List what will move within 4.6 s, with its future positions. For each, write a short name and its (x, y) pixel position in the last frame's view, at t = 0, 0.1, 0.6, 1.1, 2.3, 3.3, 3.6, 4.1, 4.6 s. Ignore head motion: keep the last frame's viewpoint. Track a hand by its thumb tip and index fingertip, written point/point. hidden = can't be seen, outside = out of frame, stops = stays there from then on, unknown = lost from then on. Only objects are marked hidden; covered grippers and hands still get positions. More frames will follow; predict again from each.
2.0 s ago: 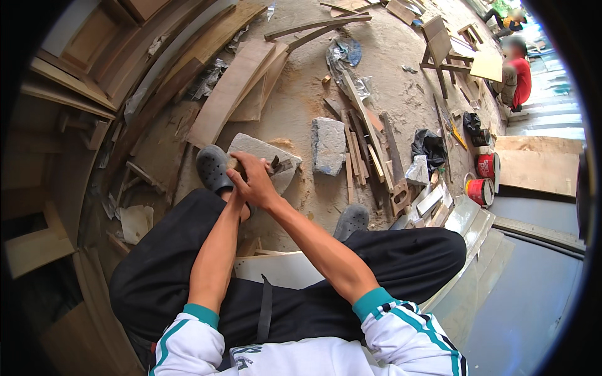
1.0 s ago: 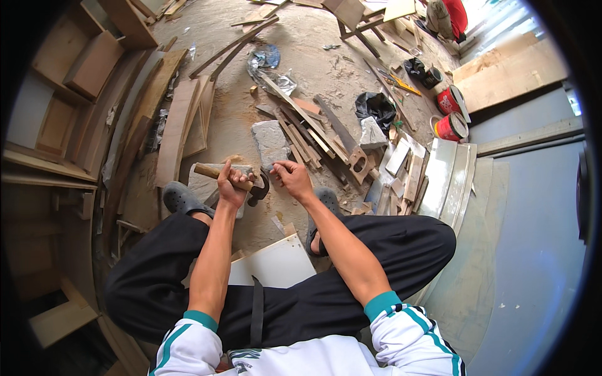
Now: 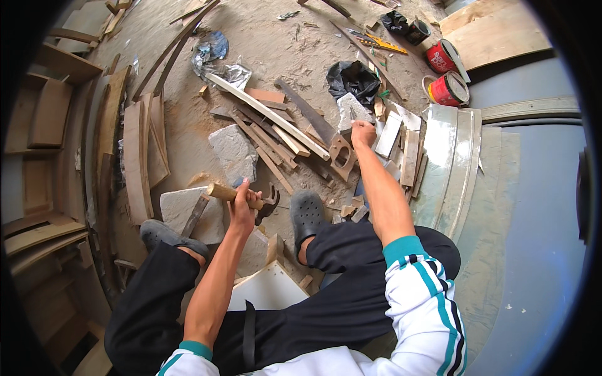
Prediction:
claw hammer with wooden handle: (246, 199) (248, 198) (272, 209) (265, 217) (269, 219) (275, 214) (290, 212) (296, 210) (248, 197)
long narrow wooden strip: (195, 216) (195, 216) (195, 216) (195, 216) (191, 237) (200, 218) (214, 212) (213, 194) (214, 194)
left hand: (244, 180)/(244, 196) (246, 180)/(246, 195) (279, 204)/(269, 201) (253, 257)/(230, 221) (194, 224)/(205, 224) (209, 220)/(199, 213) (224, 216)/(213, 207) (218, 203)/(208, 189) (198, 194)/(184, 189)
right hand: (353, 121)/(354, 125) (351, 125)/(353, 131) (262, 194)/(260, 213) (253, 212)/(253, 221) (260, 221)/(263, 223) (263, 213)/(264, 214) (277, 206)/(278, 210) (283, 206)/(288, 213) (249, 211)/(250, 199)

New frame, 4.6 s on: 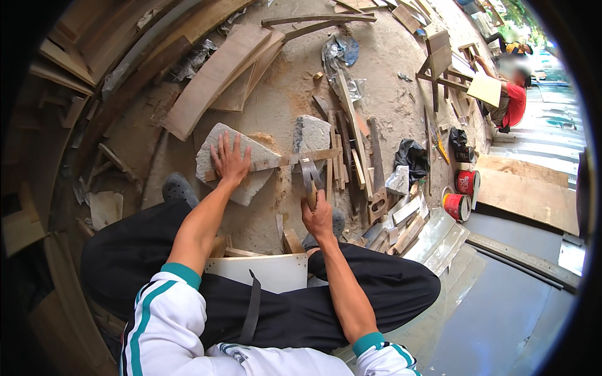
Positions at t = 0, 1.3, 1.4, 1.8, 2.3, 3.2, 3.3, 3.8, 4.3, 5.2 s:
claw hammer with wooden handle: (310, 188) (278, 183) (270, 188) (283, 187) (308, 181) (306, 184) (296, 183) (300, 175) (330, 204) (299, 228)
long narrow wooden strip: (274, 163) (275, 167) (275, 166) (275, 166) (276, 166) (279, 167) (276, 167) (276, 163) (275, 153) (296, 151)
right hand: (303, 199)/(311, 191) (272, 194)/(281, 190) (269, 196)/(278, 192) (279, 191)/(285, 189) (299, 186)/(298, 195) (300, 187)/(297, 197) (295, 183)/(292, 196) (299, 172)/(294, 190) (318, 203)/(322, 212) (295, 241)/(301, 241)

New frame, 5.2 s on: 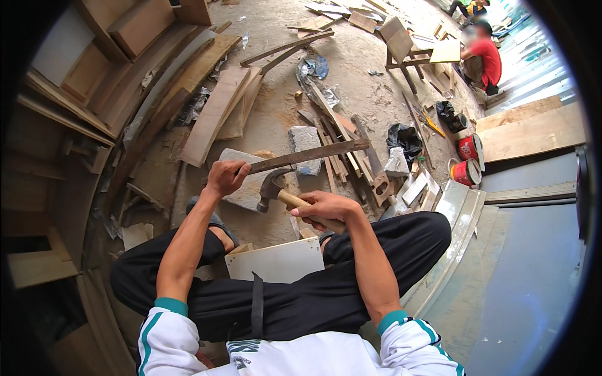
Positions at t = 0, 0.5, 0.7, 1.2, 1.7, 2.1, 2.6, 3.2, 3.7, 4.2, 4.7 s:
claw hammer with wooden handle: (295, 202) (307, 184) (312, 183) (314, 179) (309, 176) (299, 177) (319, 188) (305, 210) (307, 212) (305, 211) (371, 175)
long narrow wooden strip: (293, 158) (299, 141) (303, 143) (304, 146) (297, 151) (285, 152) (265, 132) (261, 149) (264, 156) (265, 152) (269, 132)
left hand: (248, 165)/(240, 171) (262, 163)/(255, 172) (263, 166)/(254, 180) (269, 177)/(255, 192) (271, 176)/(257, 198) (284, 164)/(282, 186) (265, 161)/(255, 178) (258, 187)/(252, 198) (260, 192)/(255, 203) (263, 189)/(259, 199) (276, 171)/(272, 182)
right hand: (293, 212)/(301, 216) (300, 193)/(303, 195) (307, 193)/(308, 192) (309, 186)/(326, 190) (306, 182)/(320, 188) (294, 171)/(300, 185) (310, 193)/(325, 196) (313, 217)/(315, 212) (311, 214)/(312, 212) (311, 217)/(312, 215) (366, 185)/(369, 180)

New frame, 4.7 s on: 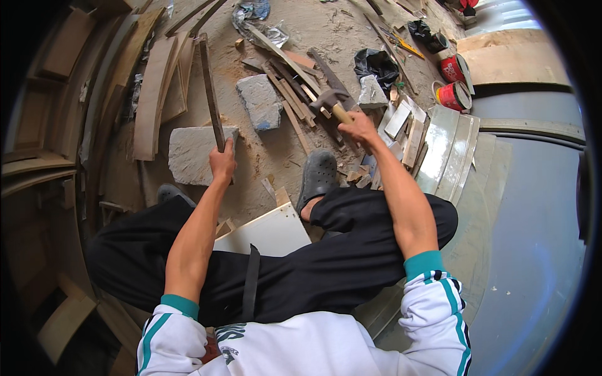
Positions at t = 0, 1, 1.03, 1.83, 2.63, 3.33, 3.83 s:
claw hammer with wooden handle: (342, 115) (354, 113) (344, 118) (293, 164) (379, 97) (388, 89) (348, 76)
long narrow wooden strip: (212, 98) (239, 94) (234, 96) (235, 112) (252, 95) (244, 114) (223, 142)
left hand: (231, 137)/(230, 151) (248, 139)/(245, 151) (246, 139)/(244, 151) (241, 154)/(240, 164) (254, 143)/(250, 155) (235, 160)/(231, 169) (205, 178)/(190, 180)
right hand: (339, 127)/(341, 120) (351, 118)/(357, 117) (344, 125)/(350, 123) (298, 167)/(299, 166) (375, 105)/(381, 103) (382, 97)/(388, 99) (343, 76)/(349, 88)

